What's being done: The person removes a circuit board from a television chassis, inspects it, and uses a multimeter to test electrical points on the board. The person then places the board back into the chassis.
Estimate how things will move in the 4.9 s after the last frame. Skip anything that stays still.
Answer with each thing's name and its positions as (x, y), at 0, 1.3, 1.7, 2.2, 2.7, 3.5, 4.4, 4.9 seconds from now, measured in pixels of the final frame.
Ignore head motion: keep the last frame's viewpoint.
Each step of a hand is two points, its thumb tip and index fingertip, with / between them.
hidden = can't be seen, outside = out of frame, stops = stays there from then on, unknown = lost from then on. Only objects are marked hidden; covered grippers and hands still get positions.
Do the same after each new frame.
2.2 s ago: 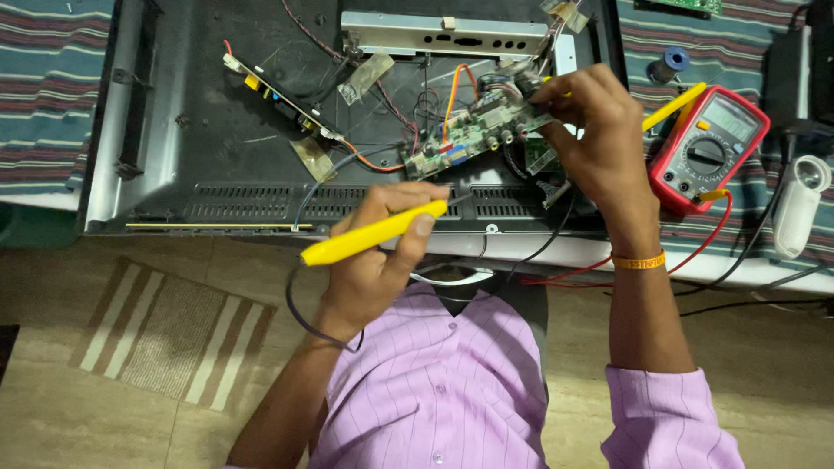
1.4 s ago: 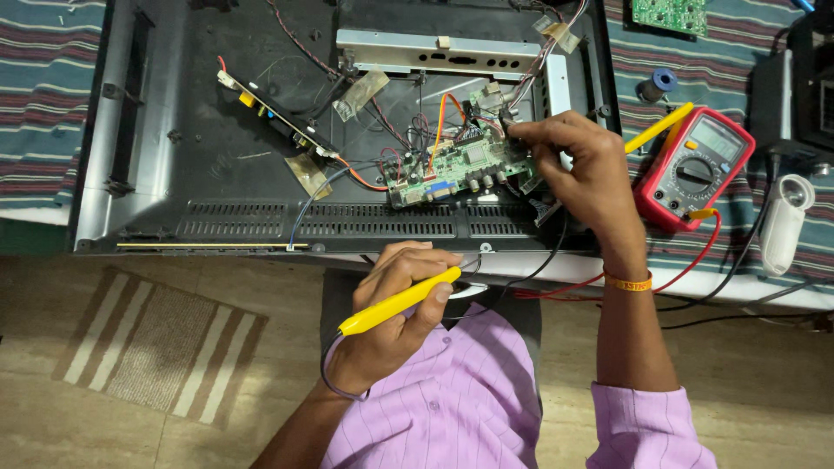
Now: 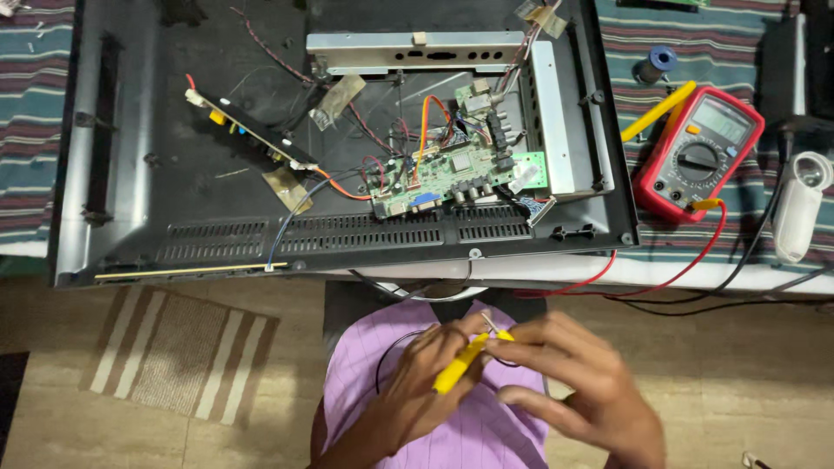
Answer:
green main circuit board with blue VGA port: (453, 177) (453, 177) (453, 177) (453, 177) (446, 168) (456, 167) (473, 165) (476, 162)
yellow test probe with black lead: (463, 361) (720, 198) stops
left hand: (484, 364)/(482, 323) (478, 356)/(476, 334) (421, 278)/(406, 250) (430, 250)/(389, 202) (420, 242)/(390, 209) (433, 249)/(400, 204) (430, 249)/(397, 212) (437, 232)/(407, 207)
right hand: (510, 399)/(505, 349) (746, 246)/(743, 201) (670, 202)/(673, 178) (478, 206)/(456, 154) (505, 187)/(466, 152) (502, 178)/(472, 143) (512, 167)/(490, 147) (515, 151)/(502, 140)

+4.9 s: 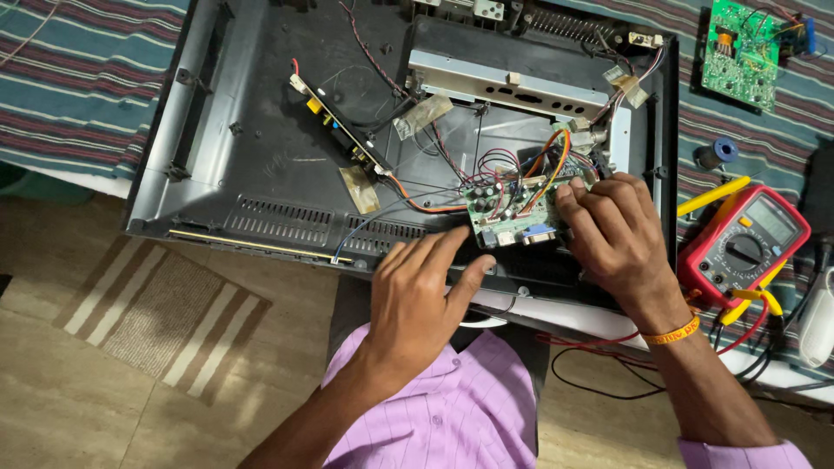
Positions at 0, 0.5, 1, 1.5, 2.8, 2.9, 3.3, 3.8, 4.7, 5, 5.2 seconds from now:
green main circuit board with blue VGA port: (537, 203) (558, 202) (562, 211) (551, 205) (522, 220) (522, 221) (521, 222) (525, 221) (529, 224) stops
left hand: (488, 260)/(462, 229) (497, 231)/(516, 211) (504, 230)/(520, 208) (485, 210)/(502, 190) (458, 217)/(468, 181) (456, 217)/(468, 183) (457, 214)/(467, 179) (460, 217)/(469, 177) stops
right hand: (570, 201)/(563, 188) (588, 206)/(584, 183) (596, 220)/(590, 189) (627, 193)/(660, 153) (542, 229)/(581, 175) (543, 229)/(583, 174) (542, 229)/(585, 176) (549, 229)/(592, 176) stops

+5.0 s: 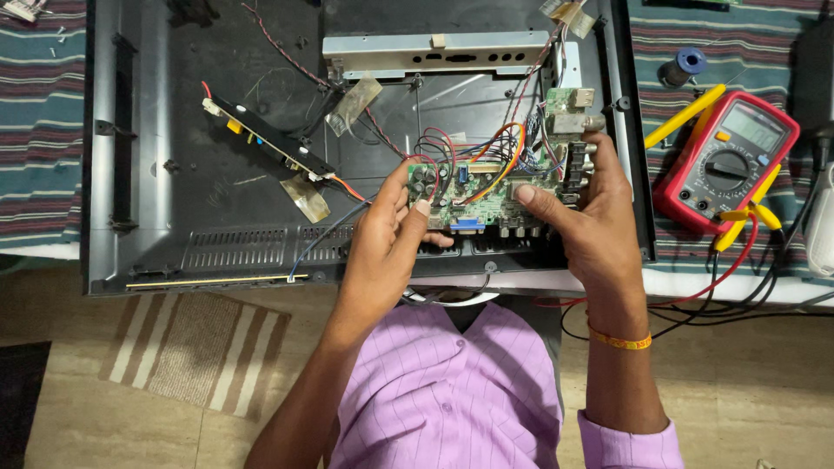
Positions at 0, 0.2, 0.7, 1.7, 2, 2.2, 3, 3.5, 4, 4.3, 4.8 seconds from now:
left hand: (425, 201)/(421, 154) (426, 201)/(423, 154) (424, 199)/(422, 153) (424, 199)/(427, 158) (426, 200)/(425, 157) (428, 199)/(428, 157) (440, 189)/(419, 174) (432, 194)/(419, 171) (433, 192)/(420, 167) (450, 200)/(419, 173) (438, 196)/(423, 173)

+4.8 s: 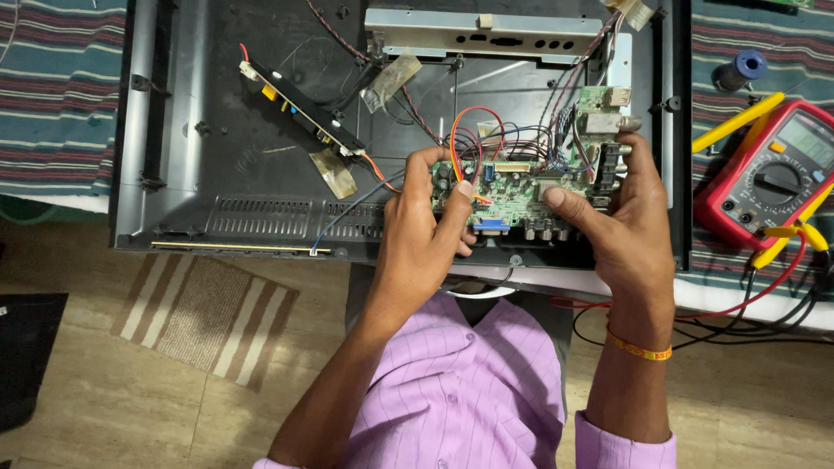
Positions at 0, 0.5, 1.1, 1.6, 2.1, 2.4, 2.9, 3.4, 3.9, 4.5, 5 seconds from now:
left hand: (467, 184)/(453, 159) (469, 182)/(453, 152) (472, 180)/(461, 161) (471, 180)/(460, 156) (469, 181)/(463, 157) (468, 180)/(463, 157) (455, 177)/(466, 158) (476, 183)/(467, 160) (498, 194)/(466, 159) (453, 176)/(463, 161) (450, 174)/(463, 158)

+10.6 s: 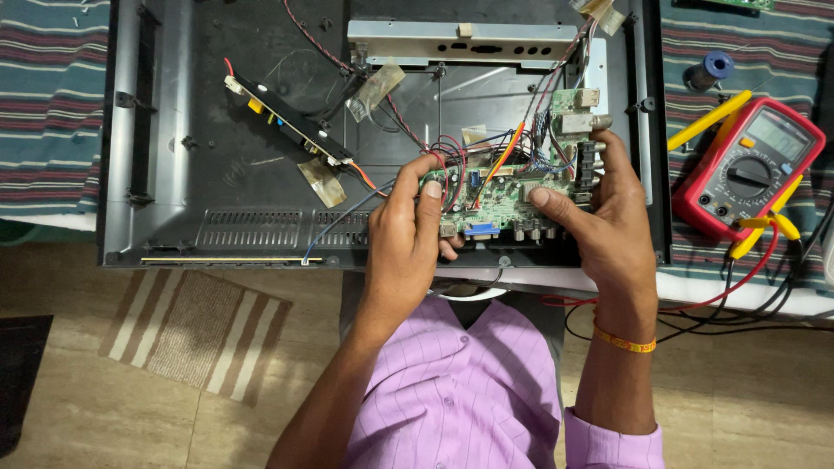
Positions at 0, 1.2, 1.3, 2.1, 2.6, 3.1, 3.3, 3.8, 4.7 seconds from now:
left hand: (434, 181)/(442, 160) (435, 183)/(445, 163) (435, 183)/(445, 163) (435, 184)/(445, 165) (432, 183)/(438, 160) (427, 184)/(433, 164) (428, 182)/(434, 164) (427, 179)/(433, 159) (430, 179)/(428, 150)
right hand: (530, 192)/(566, 127) (530, 191)/(567, 125) (530, 191)/(566, 125) (529, 192)/(567, 125) (528, 193)/(568, 123) (522, 195)/(560, 129) (521, 194)/(557, 128) (519, 189)/(556, 124) (517, 185)/(549, 122)

